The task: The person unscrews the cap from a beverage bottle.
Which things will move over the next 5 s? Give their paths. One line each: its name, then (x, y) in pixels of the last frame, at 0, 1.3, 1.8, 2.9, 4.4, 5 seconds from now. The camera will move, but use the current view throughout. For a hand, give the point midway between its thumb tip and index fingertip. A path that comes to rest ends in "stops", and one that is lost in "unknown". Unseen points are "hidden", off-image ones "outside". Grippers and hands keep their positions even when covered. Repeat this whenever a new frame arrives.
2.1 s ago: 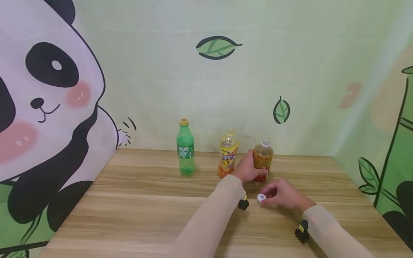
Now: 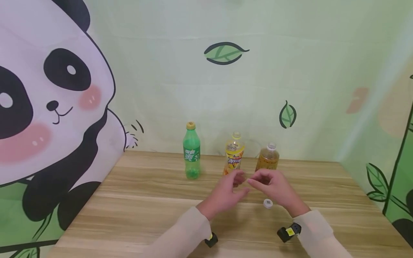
green Sprite bottle: (192, 152) (192, 152) (192, 152) (191, 150) (217, 172) (229, 181)
golden-yellow Sprite bottle cap: (191, 125) (191, 125) (191, 125) (191, 125) (220, 139) (234, 145)
left hand: (242, 176) (186, 145) (189, 146) (195, 148) (221, 165) (233, 175)
right hand: (243, 177) (198, 134) (192, 127) (187, 125) (212, 138) (225, 142)

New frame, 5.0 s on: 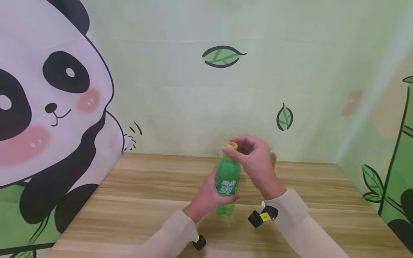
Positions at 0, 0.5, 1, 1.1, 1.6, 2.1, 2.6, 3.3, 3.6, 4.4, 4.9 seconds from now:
green Sprite bottle: (227, 182) (232, 188) stops
golden-yellow Sprite bottle cap: (231, 146) (234, 152) (235, 156) stops
left hand: (231, 177) (235, 181) stops
right hand: (222, 144) (225, 150) (225, 154) (226, 155) (227, 156) (226, 155) (226, 154) stops

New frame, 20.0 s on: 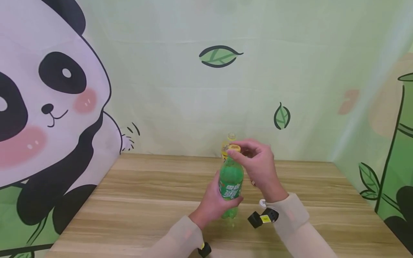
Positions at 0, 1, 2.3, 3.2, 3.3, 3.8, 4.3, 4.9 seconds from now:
green Sprite bottle: (231, 184) (229, 184) (208, 164) (201, 152) stops
golden-yellow Sprite bottle cap: (234, 148) (232, 148) (219, 162) (204, 182) (202, 185) (199, 193) (197, 198) (197, 198)
left hand: (233, 179) (232, 179) (212, 160) (204, 151) (203, 151) stops
right hand: (225, 146) (224, 147) (213, 160) (199, 180) (197, 183) (195, 191) (194, 195) (194, 195)

